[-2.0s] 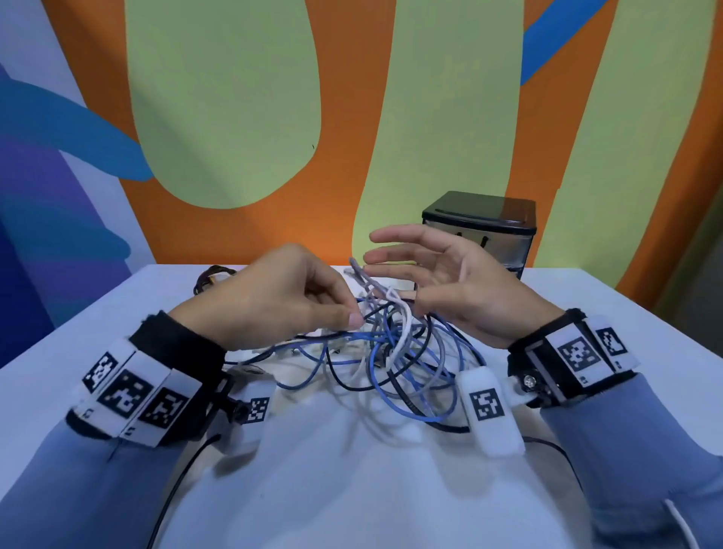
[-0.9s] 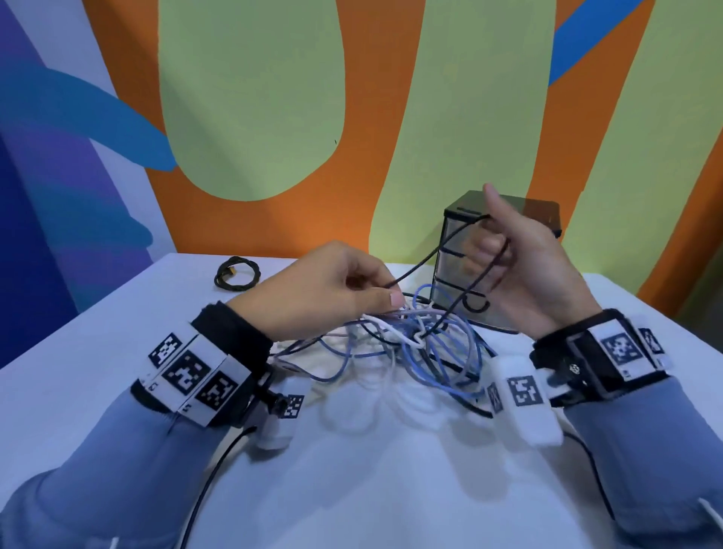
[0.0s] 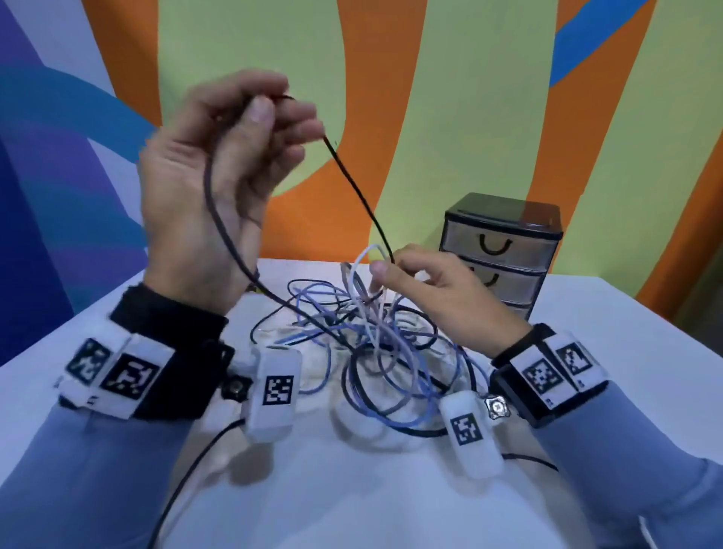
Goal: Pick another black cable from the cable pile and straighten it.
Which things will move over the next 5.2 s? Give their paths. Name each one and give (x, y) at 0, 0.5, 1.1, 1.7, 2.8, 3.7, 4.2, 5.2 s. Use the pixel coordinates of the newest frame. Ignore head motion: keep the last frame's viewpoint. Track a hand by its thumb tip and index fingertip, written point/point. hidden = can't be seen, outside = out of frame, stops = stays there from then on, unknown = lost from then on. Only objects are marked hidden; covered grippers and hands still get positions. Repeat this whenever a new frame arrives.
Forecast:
black USB cable: (328, 141) (357, 235) (383, 227) (315, 199) (314, 202) (278, 355) (294, 365) (360, 443)
tangled pile of cables: (378, 345) (402, 329) (392, 342) (392, 342) (400, 333) (375, 340) (407, 344) (421, 349)
left hand: (271, 121)/(282, 102) (278, 249)/(317, 253) (376, 233)/(377, 245) (255, 185)/(252, 138) (277, 145)/(295, 139) (257, 156)/(262, 150) (346, 327)/(365, 339) (446, 341)/(382, 338)
right hand: (377, 265)/(373, 293) (450, 215)/(435, 200) (389, 269)/(398, 246) (438, 216)/(427, 202) (422, 236)/(415, 233) (401, 293)/(367, 264) (420, 311)/(394, 286) (394, 296)/(392, 283)

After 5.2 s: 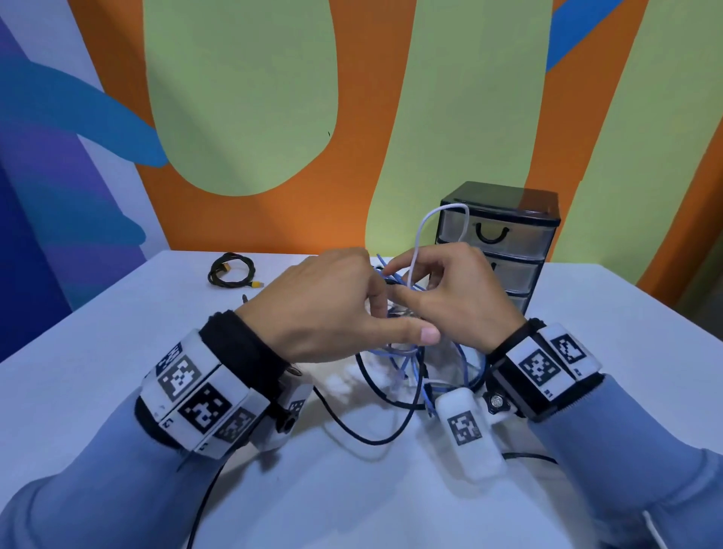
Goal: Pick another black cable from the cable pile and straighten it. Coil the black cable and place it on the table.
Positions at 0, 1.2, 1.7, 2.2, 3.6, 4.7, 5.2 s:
black USB cable: (356, 436) hidden (297, 306) (301, 312) (256, 249) (304, 278) (302, 317)
tangled pile of cables: (416, 340) (424, 310) (419, 316) (408, 323) stops
right hand: (389, 287)/(387, 274) (433, 267)/(439, 279) (416, 264)/(436, 291) (473, 267)/(475, 289) (368, 286)/(373, 221) (454, 168)/(425, 155) (423, 179)/(408, 193)

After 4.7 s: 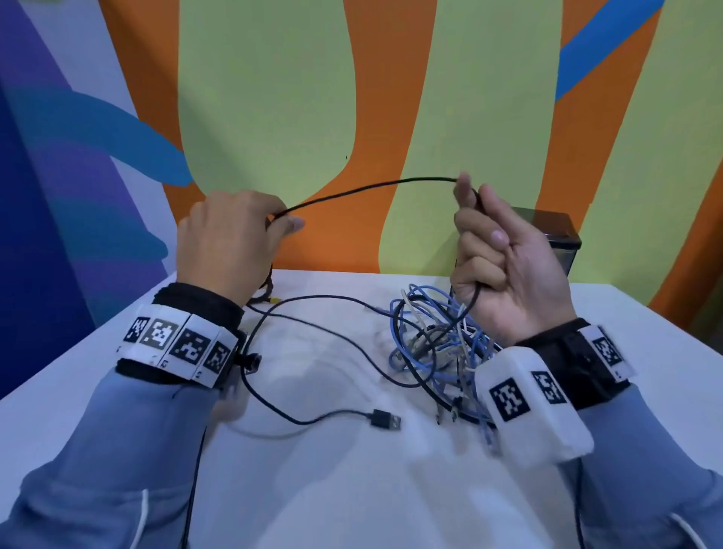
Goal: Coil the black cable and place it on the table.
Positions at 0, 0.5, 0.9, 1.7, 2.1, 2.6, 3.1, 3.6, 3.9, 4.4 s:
black USB cable: (328, 298) (327, 336) (322, 351) (327, 358) (318, 353) (329, 359) (321, 366) (321, 364) (326, 347) (337, 312)
left hand: (302, 214)/(278, 233) (293, 183)/(307, 193) (293, 201)/(310, 179) (296, 205)/(308, 213) (304, 196)/(313, 184) (359, 298)/(361, 305) (343, 205)/(315, 217) (326, 210)/(302, 245) (374, 277)/(380, 294) (361, 235)/(339, 242)
right hand: (472, 197)/(444, 185) (443, 207)/(429, 221) (451, 198)/(458, 236) (466, 186)/(399, 203) (405, 141)/(371, 164) (415, 201)/(409, 177) (365, 238)/(328, 236) (421, 191)/(381, 178) (473, 178)/(447, 163) (372, 238)/(338, 233)

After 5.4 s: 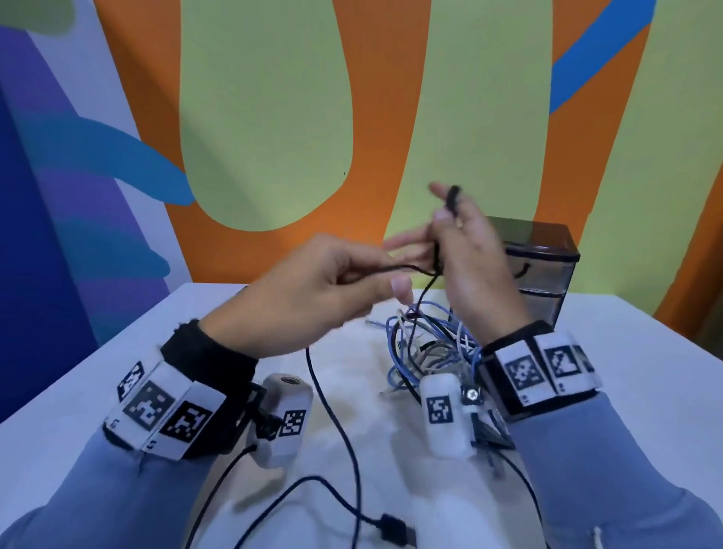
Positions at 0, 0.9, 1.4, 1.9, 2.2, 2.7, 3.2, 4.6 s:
black USB cable: (429, 269) (430, 255) (380, 302) (445, 252) (399, 281) (377, 283) (381, 278) (386, 258)
left hand: (402, 278)/(402, 301) (405, 312)/(404, 309) (339, 264)/(349, 248) (396, 316)/(409, 303) (362, 253)/(378, 245) (351, 242)/(359, 233) (353, 230)/(365, 221) (360, 279)/(375, 227)
right hand: (443, 210)/(429, 188) (447, 212)/(432, 198) (374, 264)/(379, 302) (462, 208)/(436, 197) (392, 246)/(369, 253) (383, 237)/(394, 273) (395, 228)/(413, 263) (407, 221)/(384, 230)

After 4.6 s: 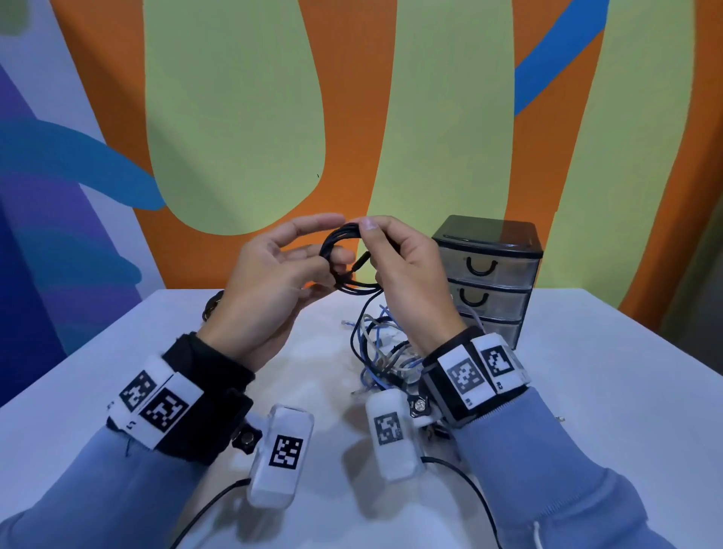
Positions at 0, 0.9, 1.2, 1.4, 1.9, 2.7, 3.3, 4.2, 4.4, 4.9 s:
black USB cable: (355, 259) (356, 262) (363, 264) (363, 262) (365, 255) (390, 245) (373, 261) (352, 280) (349, 276) (343, 250)
left hand: (329, 280)/(343, 229) (314, 260)/(335, 252) (350, 270)/(346, 252) (346, 260)/(344, 245) (353, 264)/(344, 227) (304, 234)/(311, 216) (329, 236)/(336, 229) (330, 267)/(331, 228) (340, 264)/(332, 237) (314, 236)/(321, 222)
right hand: (373, 222)/(351, 231) (382, 237)/(378, 246) (390, 238)/(374, 240) (390, 236)/(371, 238) (392, 221)/(385, 232) (413, 206)/(410, 219) (384, 215)/(369, 233) (365, 230)/(343, 247) (360, 240)/(347, 243) (366, 226)/(352, 231)

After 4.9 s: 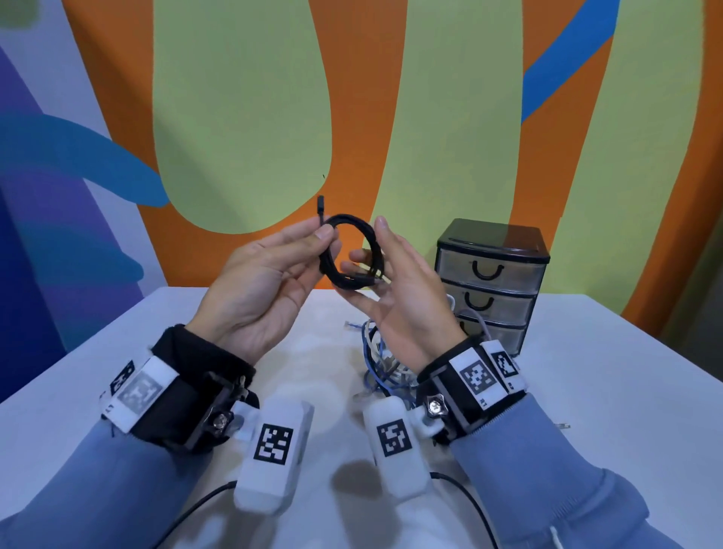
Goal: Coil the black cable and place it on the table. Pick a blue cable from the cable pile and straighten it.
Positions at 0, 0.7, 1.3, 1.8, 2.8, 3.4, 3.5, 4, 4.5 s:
black USB cable: (351, 251) (400, 245) (391, 253) (364, 262) (304, 278) (207, 337) (204, 341) hidden hidden
tangled pile of cables: (398, 362) (398, 362) (398, 362) (398, 362) (398, 362) (429, 394) (431, 393) (385, 357) (390, 371)
blue cable: hidden hidden hidden hidden hidden hidden hidden (353, 311) (336, 271)
left hand: (323, 236)/(329, 223) (338, 256)/(338, 257) (373, 267)/(376, 256) (341, 255)/(337, 218) (293, 261)/(290, 250) (179, 324)/(177, 323) (176, 334)/(165, 331) (347, 294)/(344, 314) (320, 258)/(328, 279)
right hand: (375, 227)/(360, 232) (426, 220)/(426, 234) (405, 215)/(396, 225) (389, 233)/(375, 220) (362, 239)/(361, 249) (376, 346)/(399, 362) (380, 335)/(392, 359) (392, 285)/(411, 313) (406, 257)/(417, 244)

